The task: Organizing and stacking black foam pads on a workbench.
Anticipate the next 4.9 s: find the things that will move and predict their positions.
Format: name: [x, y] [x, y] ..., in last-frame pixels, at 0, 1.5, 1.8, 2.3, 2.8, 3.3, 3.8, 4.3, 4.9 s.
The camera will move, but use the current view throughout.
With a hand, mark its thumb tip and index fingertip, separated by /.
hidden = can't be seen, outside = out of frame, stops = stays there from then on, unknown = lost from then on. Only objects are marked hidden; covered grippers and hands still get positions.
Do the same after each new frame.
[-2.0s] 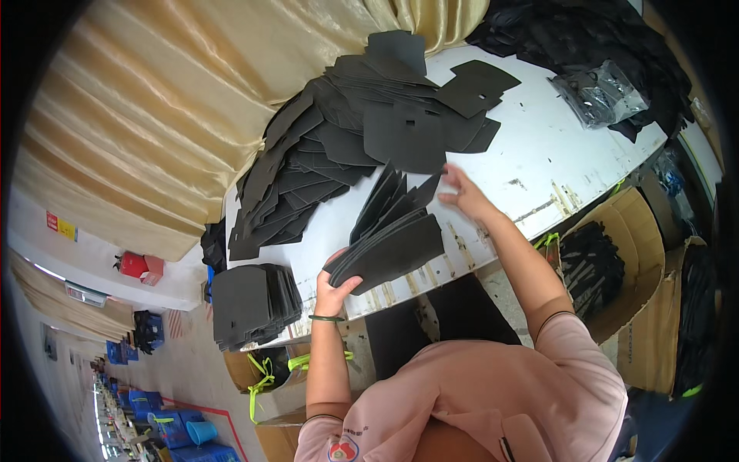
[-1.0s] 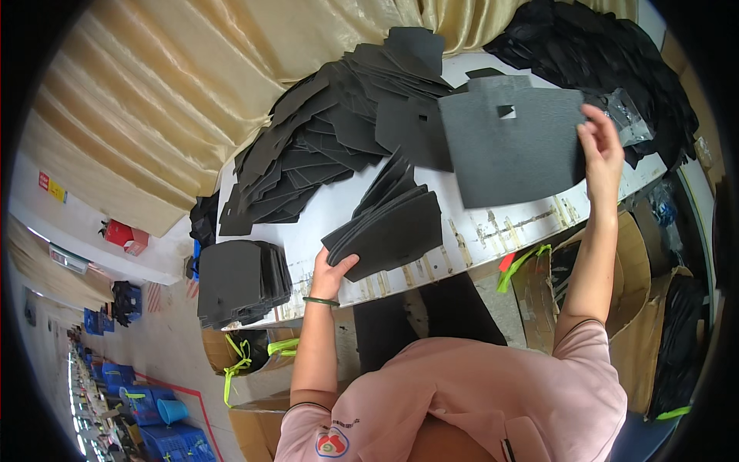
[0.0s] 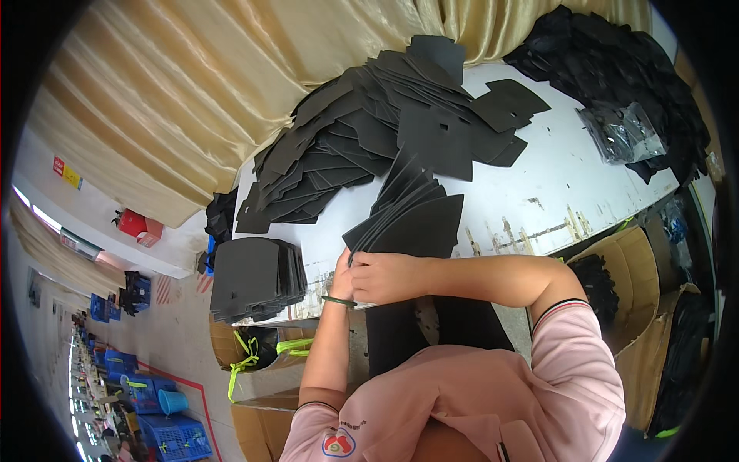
thin stack of black foam pads: [398, 214] [407, 197] [410, 223] [396, 225] [404, 227] [398, 231] [388, 224] [388, 228] [377, 212]
black foam pad: [421, 229] [432, 286] [432, 242] [404, 237] [415, 233] [409, 237] [398, 229] hidden hidden
black foam pad: hidden hidden hidden hidden [407, 188] [416, 157] [459, 134] [403, 217] [463, 191]
black foam pad: hidden hidden hidden [391, 176] [352, 203] stops
left hand: [358, 254]/[364, 239] [382, 255]/[377, 235] [389, 265]/[381, 239] [369, 269]/[362, 237] [380, 272]/[369, 242] [377, 273]/[369, 251] [372, 264]/[364, 246] [381, 258]/[375, 244] [362, 248]/[355, 234]
right hand: [372, 292]/[366, 290] [487, 229]/[465, 207] [469, 207]/[461, 197] [442, 205]/[433, 196] [449, 187]/[438, 173] [443, 151]/[446, 145] [492, 109]/[499, 109] [394, 277]/[404, 268] [415, 271]/[420, 267]

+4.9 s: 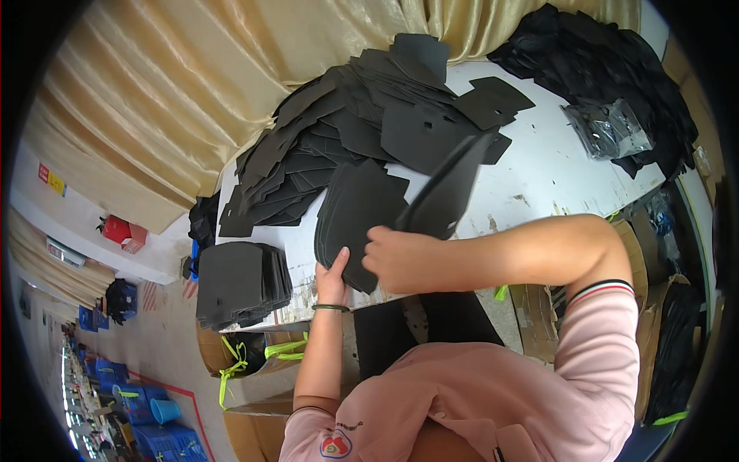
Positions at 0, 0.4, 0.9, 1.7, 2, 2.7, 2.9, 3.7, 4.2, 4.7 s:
thin stack of black foam pads: [360, 214] [381, 233] [379, 239] [389, 242] [385, 257] [391, 244] [390, 243] [381, 243] [385, 237] [339, 225]
black foam pad: [448, 191] [391, 204] [393, 241] [404, 245] [404, 245] [405, 247] [403, 247] hidden hidden hidden
black foam pad: hidden hidden hidden [346, 114] [454, 172] [482, 189] [499, 198] [433, 246] [398, 238] hidden
left hand: [346, 251]/[339, 237] [344, 263]/[346, 253] [346, 270]/[350, 257] [351, 264]/[356, 253] [350, 266]/[355, 254] [354, 267]/[356, 253] [354, 268]/[355, 254] [349, 269]/[349, 254] [383, 304]/[356, 250] [328, 274]/[320, 259]
right hand: [402, 273]/[407, 269] [326, 261]/[324, 260] [421, 207]/[426, 178] [406, 49]/[398, 46] [376, 230]/[374, 234] [440, 129]/[437, 128] [484, 137]/[487, 141] [432, 220]/[430, 207] [409, 222]/[416, 186] [405, 217]/[422, 170]

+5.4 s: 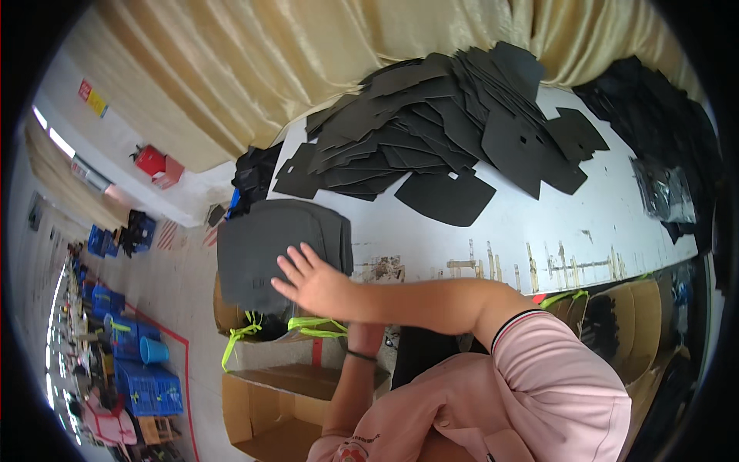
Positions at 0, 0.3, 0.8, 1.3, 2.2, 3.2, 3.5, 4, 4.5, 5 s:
thick stack of black foam pads: hidden hidden [501, 85] [501, 85] [501, 85] [508, 81] [508, 78] [512, 69] [578, 66] [526, 233]
black foam pad: [515, 151] [515, 151] [520, 147] [533, 165] [477, 204] [476, 205] [475, 205] [473, 206] [476, 207] [425, 212]
black foam pad: hidden hidden hidden hidden hidden hidden hidden hidden [559, 63] [518, 205]
left hand: [363, 301]/[375, 286] [379, 303]/[388, 299] [399, 284]/[402, 284] [459, 212]/[457, 197] [437, 241]/[434, 234] [434, 242]/[431, 234] unknown
right hand: [300, 296]/[275, 279] [340, 262]/[318, 237] [523, 189]/[523, 163] [548, 197]/[545, 185] [492, 144]/[485, 91] [508, 117]/[502, 85] [506, 111]/[504, 78] [522, 100]/[518, 76] [588, 100]/[591, 93] [554, 253]/[542, 244]

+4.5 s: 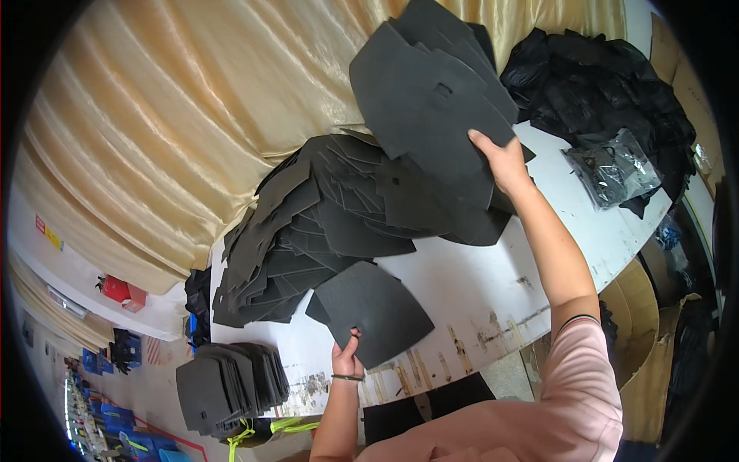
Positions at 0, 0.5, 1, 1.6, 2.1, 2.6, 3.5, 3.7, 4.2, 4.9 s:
thick stack of black foam pads: [436, 104] [429, 330] [418, 370] [419, 420] [419, 420] [419, 420] [425, 344] [425, 347] [417, 352] [390, 341]
black foam pad: [374, 313] [299, 345] [309, 361] [278, 349] [274, 343] [235, 348] [416, 315] [417, 322] [409, 325] hidden
black foam pad: [425, 102] [423, 292] [425, 311] [525, 274] [457, 304] [426, 331] hidden hidden hidden hidden
left hand: [355, 338]/[352, 332] [276, 376]/[283, 360] [283, 390]/[288, 380] [261, 384]/[259, 372] [251, 381]/[247, 366] [229, 390]/[223, 378] [340, 352]/[337, 347] [365, 378]/[373, 380] [389, 371]/[373, 353] [366, 386]/[323, 346]
right hand: [473, 134]/[479, 118] [478, 329]/[467, 317] [479, 328]/[505, 302] [564, 265]/[576, 207] [508, 261]/[496, 210] [451, 272]/[436, 238] [471, 269]/[476, 249] [455, 268]/[468, 238] [438, 298]/[447, 258] [460, 298]/[465, 257]

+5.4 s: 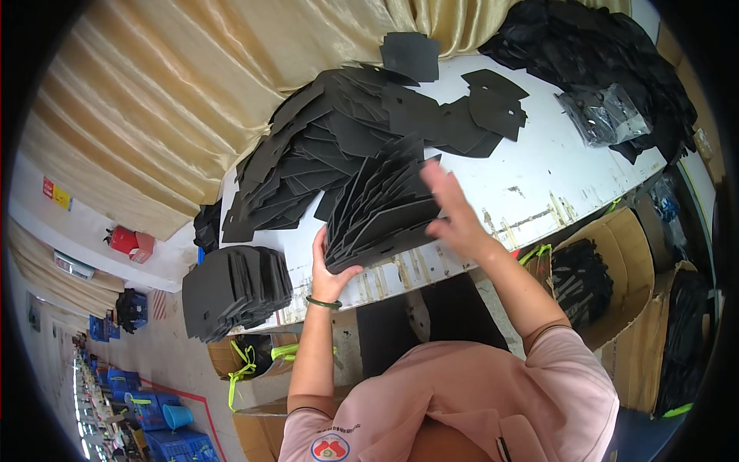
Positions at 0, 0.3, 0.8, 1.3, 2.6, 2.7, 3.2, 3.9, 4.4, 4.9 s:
thick stack of black foam pads: [381, 210] [376, 211] [376, 207] [379, 203] [373, 205] [370, 208] [403, 219] [393, 231] [393, 221] [383, 219]
black foam pad: [411, 196] [410, 200] [408, 207] [434, 111] [387, 232] [378, 237] hidden hidden hidden hidden
left hand: [366, 272]/[325, 228] [365, 275]/[323, 230] [361, 266]/[324, 231] [352, 250]/[333, 227] [347, 258]/[329, 227] [354, 259]/[332, 226] [367, 287]/[342, 237] [359, 285]/[330, 246] [365, 270]/[326, 248] [367, 281]/[328, 249]
right hand: [426, 227]/[429, 171] [418, 228]/[414, 184] [458, 183]/[456, 179] [498, 192]/[501, 185] [428, 219]/[435, 211] [421, 228]/[428, 220] [475, 163]/[439, 164] [444, 174]/[418, 179] [444, 158]/[419, 159] [457, 190]/[429, 186]

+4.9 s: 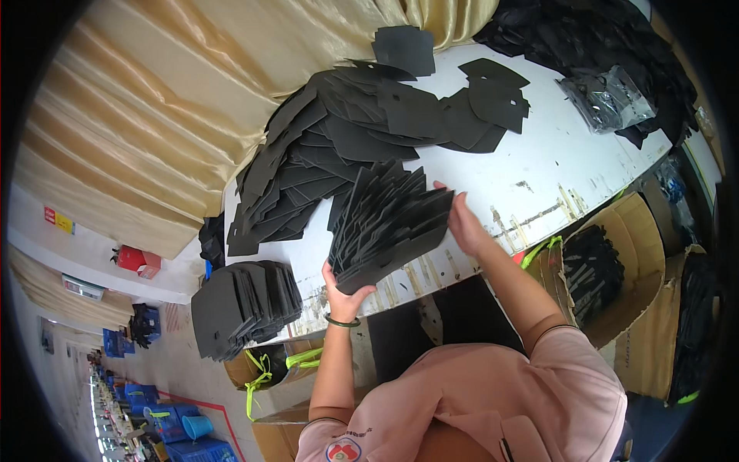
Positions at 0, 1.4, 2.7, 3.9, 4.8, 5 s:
thick stack of black foam pads: [388, 228] [385, 227] [376, 238] [214, 306] [226, 285] [226, 285]
left hand: [376, 290]/[334, 260] [373, 284]/[327, 250] [370, 275]/[331, 252] [201, 348]/[203, 343] [388, 238]/[371, 219] [412, 244]/[389, 221]
right hand: [464, 191]/[434, 188] [399, 177]/[393, 164] [433, 181]/[404, 185] [267, 299]/[226, 318] [631, 354]/[596, 394] [660, 222]/[646, 246]

